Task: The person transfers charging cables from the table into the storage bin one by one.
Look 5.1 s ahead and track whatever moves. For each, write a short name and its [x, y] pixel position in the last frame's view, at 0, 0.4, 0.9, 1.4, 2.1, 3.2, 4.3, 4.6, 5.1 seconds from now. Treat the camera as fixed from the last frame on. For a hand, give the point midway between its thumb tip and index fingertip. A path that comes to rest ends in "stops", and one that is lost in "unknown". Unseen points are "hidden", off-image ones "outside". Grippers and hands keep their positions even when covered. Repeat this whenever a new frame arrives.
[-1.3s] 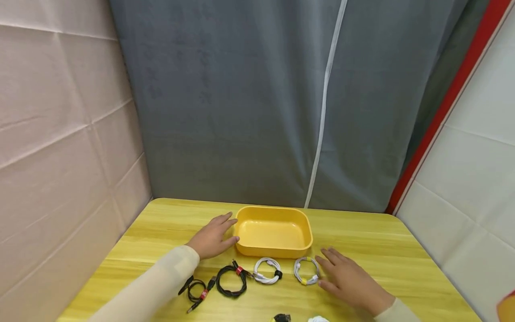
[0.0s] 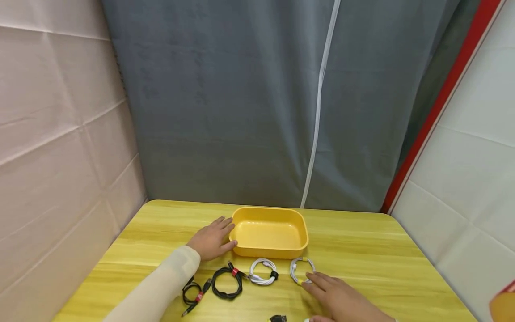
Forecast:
thick white coiled cable with black tie: [308, 320] [308, 320] hidden hidden [299, 316] [294, 297] [292, 302] [295, 308] hidden
right hand: [306, 304] [306, 314] outside outside outside [291, 298] [290, 302] [291, 311] unknown

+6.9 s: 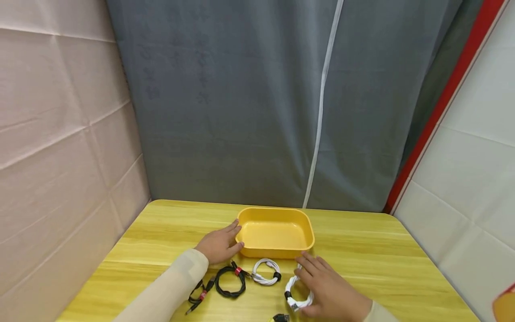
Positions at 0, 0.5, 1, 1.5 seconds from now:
thick white coiled cable with black tie: [299, 292] [294, 278] [292, 263] hidden
right hand: [296, 294] [292, 280] [290, 265] unknown

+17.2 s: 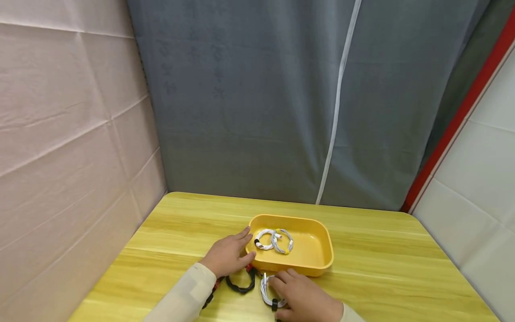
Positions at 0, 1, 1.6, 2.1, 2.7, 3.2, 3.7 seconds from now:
white coiled cable with black tie: [274, 291] [273, 296] [272, 301] [271, 299] [280, 273] [289, 249] hidden
right hand: [270, 300] [270, 305] [269, 308] [268, 302] [279, 278] [287, 253] unknown

